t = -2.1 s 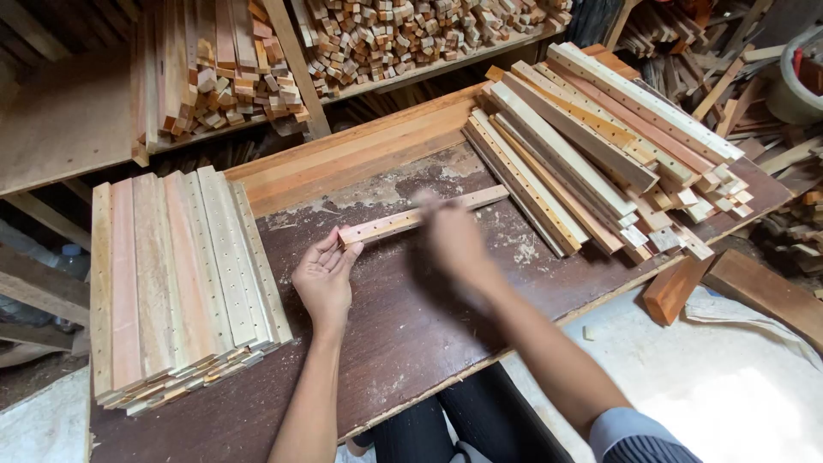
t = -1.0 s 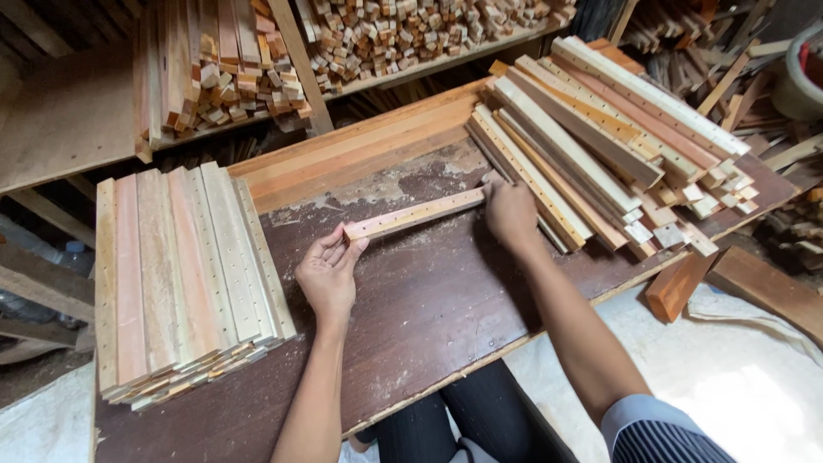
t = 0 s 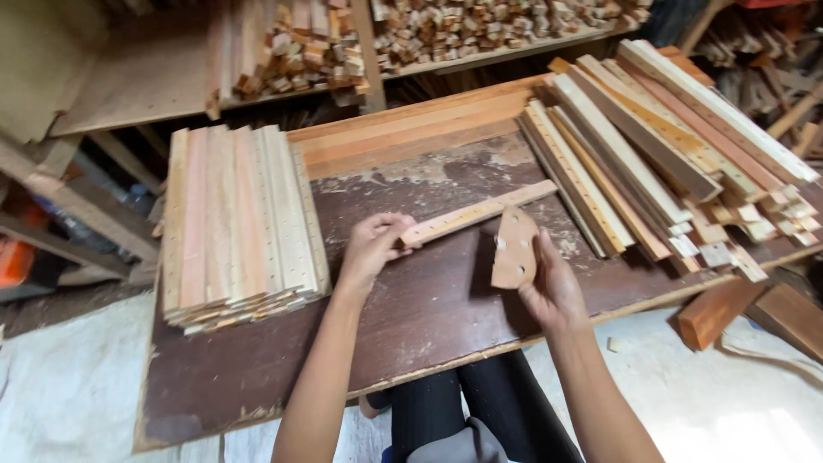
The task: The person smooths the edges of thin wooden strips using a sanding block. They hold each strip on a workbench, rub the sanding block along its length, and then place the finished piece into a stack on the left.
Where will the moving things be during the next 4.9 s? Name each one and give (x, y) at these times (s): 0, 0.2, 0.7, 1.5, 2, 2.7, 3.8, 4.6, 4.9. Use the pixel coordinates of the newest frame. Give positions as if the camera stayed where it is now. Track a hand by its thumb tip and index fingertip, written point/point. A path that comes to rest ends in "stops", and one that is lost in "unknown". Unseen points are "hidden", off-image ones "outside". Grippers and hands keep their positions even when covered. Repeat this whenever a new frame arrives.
pinkish wooden strip with drilled holes: (480, 212) (486, 228) (380, 213) (271, 195) (263, 200) stops
brown wooden sanding block: (514, 248) (485, 268) (404, 250) (295, 219) (321, 210) (640, 274) (474, 175) (417, 184) (522, 156)
yellowish wooden strip with drilled holes: (575, 180) (575, 180) (575, 180) (575, 180) (575, 180) (574, 171) (463, 171) (457, 169) (453, 168)
left hand: (409, 220)/(405, 216) (423, 257)/(428, 238) (369, 278)/(359, 249) (279, 259)/(277, 250) (304, 249)/(292, 235) (612, 259)/(607, 238) (393, 185)/(397, 183) (377, 180)/(388, 184) (377, 179)/(392, 184)
right hand: (534, 230)/(518, 226) (486, 261)/(491, 256) (385, 247)/(394, 243) (283, 246)/(294, 238) (299, 216)/(307, 208) (631, 260)/(627, 267) (458, 175)/(454, 168) (401, 192)/(398, 176) (503, 153)/(517, 164)

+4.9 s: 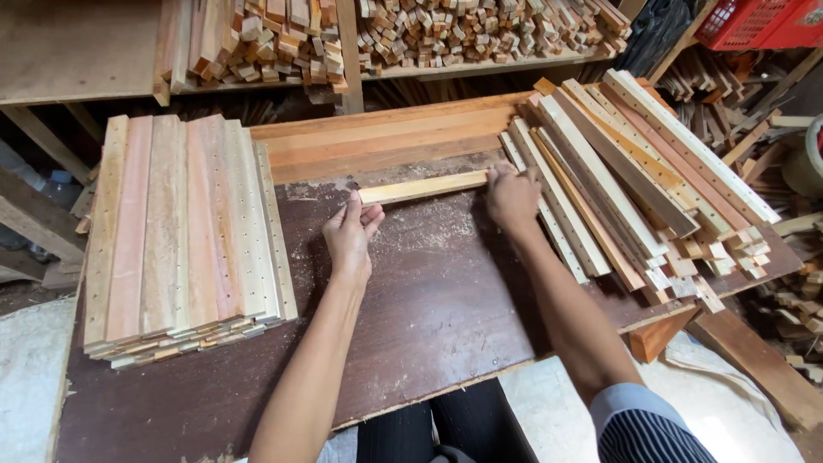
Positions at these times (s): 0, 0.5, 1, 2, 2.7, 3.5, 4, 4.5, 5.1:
brown wooden sanding block: (504, 177) (503, 179) (471, 188) (380, 211) (422, 198) (504, 175) (493, 176) (432, 197) (427, 196)
right hand: (486, 173)/(498, 184) (483, 178)/(491, 177) (467, 185)/(465, 169) (364, 223)/(364, 204) (397, 201)/(404, 190) (491, 174)/(501, 177) (481, 177)/(493, 179) (415, 198)/(419, 183) (411, 198)/(418, 181)

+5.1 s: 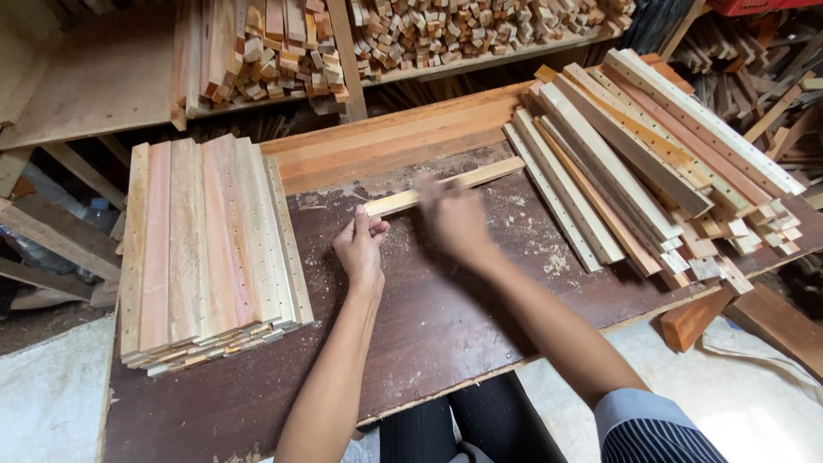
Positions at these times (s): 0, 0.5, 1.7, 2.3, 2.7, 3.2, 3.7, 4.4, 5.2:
brown wooden sanding block: (435, 197) (397, 214) (423, 198) (391, 206) (498, 171) (495, 175) (386, 208) (391, 203) (485, 180)
left hand: (361, 208)/(378, 214) (361, 206)/(379, 213) (360, 207)/(357, 207) stops
right hand: (419, 200)/(425, 183) (380, 222)/(383, 213) (402, 203)/(413, 202) (373, 216)/(372, 200) (488, 177)/(495, 183) (467, 173)/(480, 181) (367, 217)/(376, 215) (370, 210)/(373, 204) (462, 177)/(472, 177)

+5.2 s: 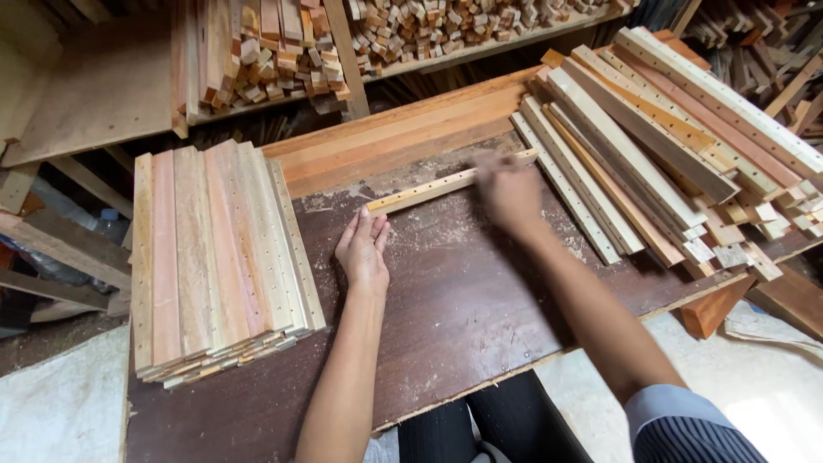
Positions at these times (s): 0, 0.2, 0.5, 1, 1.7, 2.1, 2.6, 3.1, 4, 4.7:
brown wooden sanding block: (494, 171) (516, 166) (409, 204) (415, 198) (392, 207) (528, 161) (507, 172) (414, 197) (488, 181) (452, 190)
right hand: (470, 169)/(480, 169) (497, 167)/(508, 171) (390, 215)/(393, 210) (404, 210)/(402, 203) (377, 215)/(380, 203) (517, 163)/(522, 162) (479, 175)/(481, 167) (395, 204)/(397, 200) (469, 185)/(480, 189) (437, 188)/(444, 183)

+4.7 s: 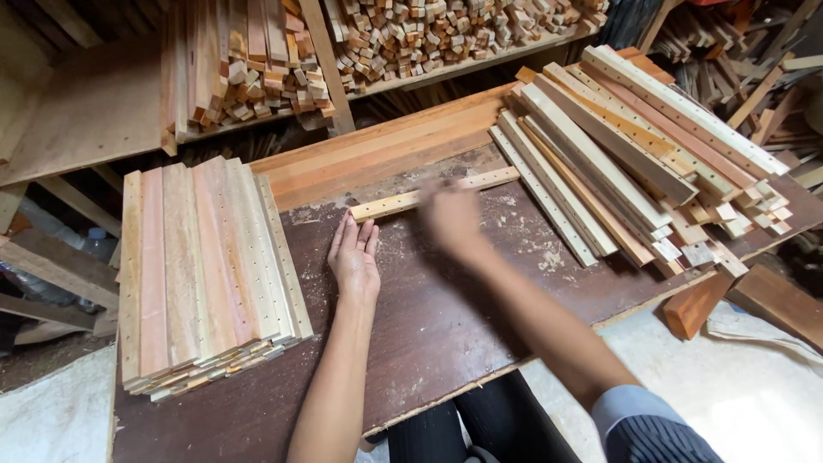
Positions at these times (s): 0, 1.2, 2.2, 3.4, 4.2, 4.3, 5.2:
brown wooden sanding block: (437, 199) (490, 184) (410, 205) (374, 214) (515, 180) (514, 178) (476, 190)
right hand: (422, 198)/(429, 192) (481, 188)/(487, 185) (392, 218)/(400, 207) (361, 228)/(360, 210) (502, 181)/(508, 178) (501, 180)/(509, 174) (456, 187)/(466, 185)

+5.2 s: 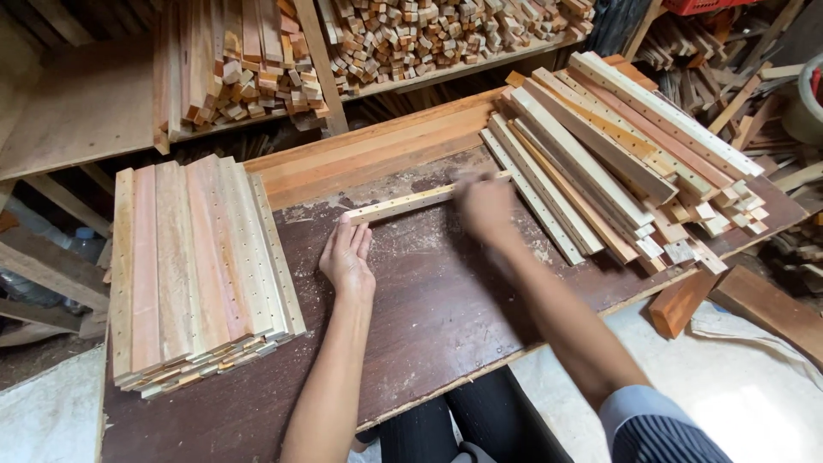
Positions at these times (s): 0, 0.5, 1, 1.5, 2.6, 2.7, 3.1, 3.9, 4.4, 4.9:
brown wooden sanding block: (471, 190) (498, 184) (443, 198) (383, 214) (465, 190) (404, 207) (508, 182) (484, 285) (493, 289) (461, 281)
yellowish wooden strip with drilled holes: (428, 197) (428, 199) (427, 200) (428, 200) (430, 197) (429, 198) (429, 198) (474, 258) (469, 258) (433, 255)
left hand: (347, 216)/(343, 219) (348, 218)/(344, 219) (346, 218)/(343, 219) (347, 217)/(344, 218) (345, 213)/(343, 214) (346, 215)/(344, 216) (346, 214)/(343, 215) (452, 289)/(440, 264) (450, 280)/(446, 261) (432, 288)/(418, 260)
right hand: (452, 187)/(461, 186) (484, 183)/(492, 182) (424, 199)/(430, 197) (369, 223)/(369, 211) (447, 190)/(456, 183) (390, 216)/(391, 203) (498, 175)/(508, 176) (462, 281)/(466, 282) (470, 285)/(472, 287) (434, 294)/(443, 287)

